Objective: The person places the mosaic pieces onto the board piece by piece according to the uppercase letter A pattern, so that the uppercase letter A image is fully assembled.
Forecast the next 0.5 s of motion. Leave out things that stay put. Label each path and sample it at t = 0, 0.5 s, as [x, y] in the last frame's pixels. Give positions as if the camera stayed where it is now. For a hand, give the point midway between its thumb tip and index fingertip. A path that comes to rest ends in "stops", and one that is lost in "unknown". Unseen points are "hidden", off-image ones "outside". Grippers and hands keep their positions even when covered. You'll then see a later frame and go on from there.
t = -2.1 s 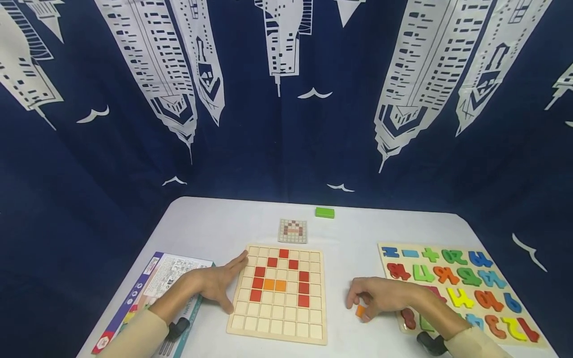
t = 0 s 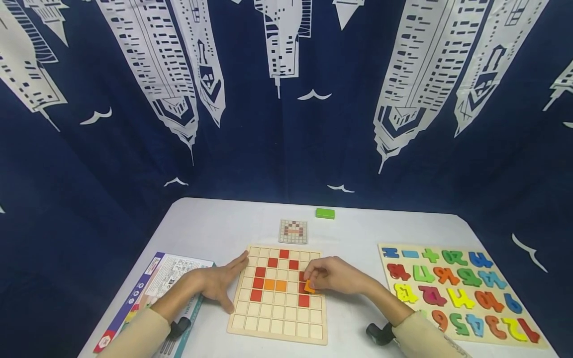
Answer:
orange mosaic tile: [309, 287] [293, 285]
right hand: [314, 283] [297, 282]

